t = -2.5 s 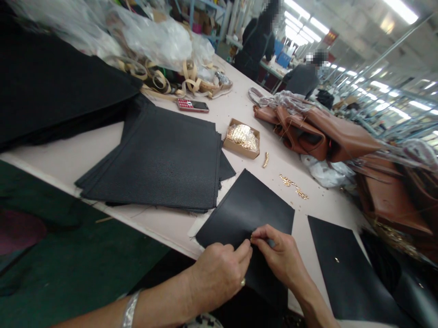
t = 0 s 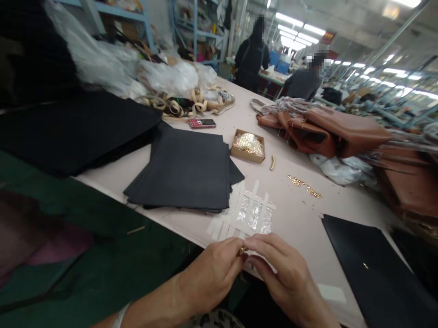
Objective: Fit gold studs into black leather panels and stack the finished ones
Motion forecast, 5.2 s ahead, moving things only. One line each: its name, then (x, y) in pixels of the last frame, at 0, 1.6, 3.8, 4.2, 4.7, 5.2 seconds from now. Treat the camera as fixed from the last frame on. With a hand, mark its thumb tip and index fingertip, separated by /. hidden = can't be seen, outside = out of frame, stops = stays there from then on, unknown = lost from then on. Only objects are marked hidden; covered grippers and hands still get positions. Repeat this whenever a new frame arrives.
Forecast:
black leather panel: (188, 170) (188, 209) hidden (263, 232) stops
handful of gold studs: (242, 251) (145, 236) hidden hidden hidden hidden
gold stud: hidden hidden (303, 184) (271, 231) (264, 238) (265, 241)
left hand: (243, 255)/(249, 262) (172, 219)/(175, 225) unknown
right hand: (254, 259)/(241, 247) (187, 208)/(190, 211) (307, 188)/(302, 185) (272, 233)/(271, 229) (266, 235)/(263, 232) (265, 237)/(263, 229)

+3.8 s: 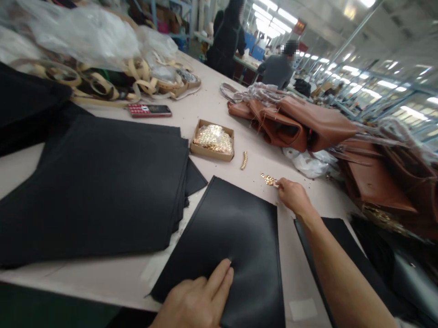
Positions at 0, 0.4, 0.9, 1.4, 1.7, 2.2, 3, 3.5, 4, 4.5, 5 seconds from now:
black leather panel: hidden (227, 260) (221, 259) (225, 255) (228, 252) (269, 267) (330, 286) stops
gold stud: (277, 184) (240, 256) (231, 265) (232, 267) (231, 260) (258, 261) (338, 283) (338, 283) hidden hidden hidden
right hand: (280, 189)/(276, 185) (239, 261)/(238, 254) (232, 263)/(229, 259) (233, 263)/(230, 253) (257, 245)/(258, 233) (315, 270)/(310, 240) (305, 315)/(300, 292) outside/(161, 326) (137, 320)/(131, 302) (131, 308)/(97, 314) (113, 307)/(108, 306)

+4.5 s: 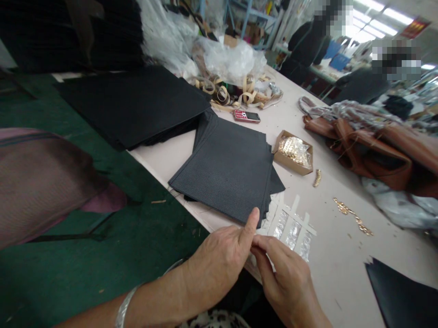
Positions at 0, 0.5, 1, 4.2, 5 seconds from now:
black leather panel: (227, 170) (227, 170) (227, 170) hidden (290, 242)
gold stud: hidden hidden hidden (342, 204) (295, 249)
left hand: (237, 247)/(259, 213) (223, 246)/(246, 210) (218, 237)/(224, 213) unknown
right hand: (260, 250)/(246, 243) (242, 245)/(235, 242) (232, 212)/(230, 213) (350, 207)/(345, 209) (298, 247)/(293, 250)

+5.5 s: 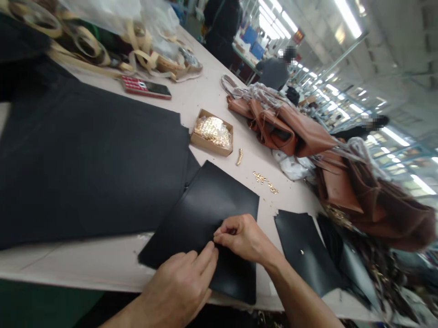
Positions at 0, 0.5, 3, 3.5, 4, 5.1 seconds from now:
black leather panel: (211, 232) (213, 237) (309, 254) (303, 243) stops
handful of gold studs: hidden hidden hidden (160, 288) (113, 290) (39, 300)
gold stud: (215, 241) (215, 241) hidden (307, 251) stops
right hand: (217, 238)/(215, 241) (219, 236)/(218, 239) (293, 243)/(286, 234) (177, 296)/(155, 292) (116, 308)/outside (145, 186)/(136, 185)

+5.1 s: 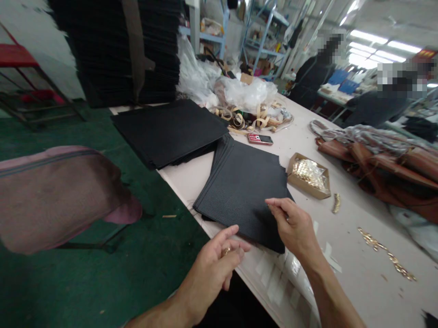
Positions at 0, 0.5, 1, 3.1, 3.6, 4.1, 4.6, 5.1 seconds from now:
black leather panel: (245, 191) (248, 213) (260, 257) hidden hidden hidden (316, 282) (318, 281)
gold stud: hidden hidden hidden hidden hidden hidden (385, 271) (325, 289)
left hand: (242, 247)/(239, 229) (235, 240)/(224, 275) (253, 280)/(239, 310) unknown
right hand: (272, 205)/(265, 203) (268, 208)/(262, 211) (279, 267)/(275, 267) (412, 265)/(403, 261) (412, 264)/(406, 256) (398, 276)/(383, 269) (391, 274)/(392, 280) (331, 292)/(322, 291)

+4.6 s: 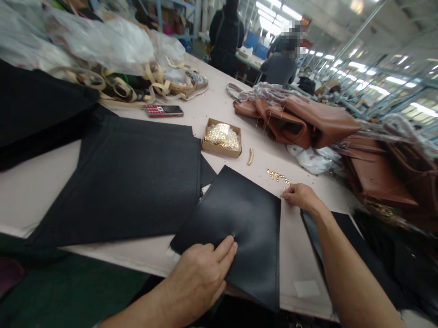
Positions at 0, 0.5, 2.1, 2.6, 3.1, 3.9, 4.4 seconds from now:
black leather panel: (234, 232) (234, 231) (246, 231) (325, 246) (320, 243) (332, 243) (335, 250)
stack of studded black leather panels: (350, 260) (350, 260) (350, 260) (350, 260) (350, 260) (344, 251) (347, 259)
handful of gold studs: hidden hidden hidden (277, 267) (292, 256) (310, 244) (315, 248)
gold stud: (282, 196) (236, 235) (244, 243) (326, 245) (320, 242) (332, 240) (333, 244)
right hand: (285, 196)/(286, 199) (239, 235)/(236, 237) (282, 230)/(282, 212) (375, 275)/(378, 263) (379, 255)/(374, 243) (358, 228)/(360, 230) (363, 235)/(364, 235)

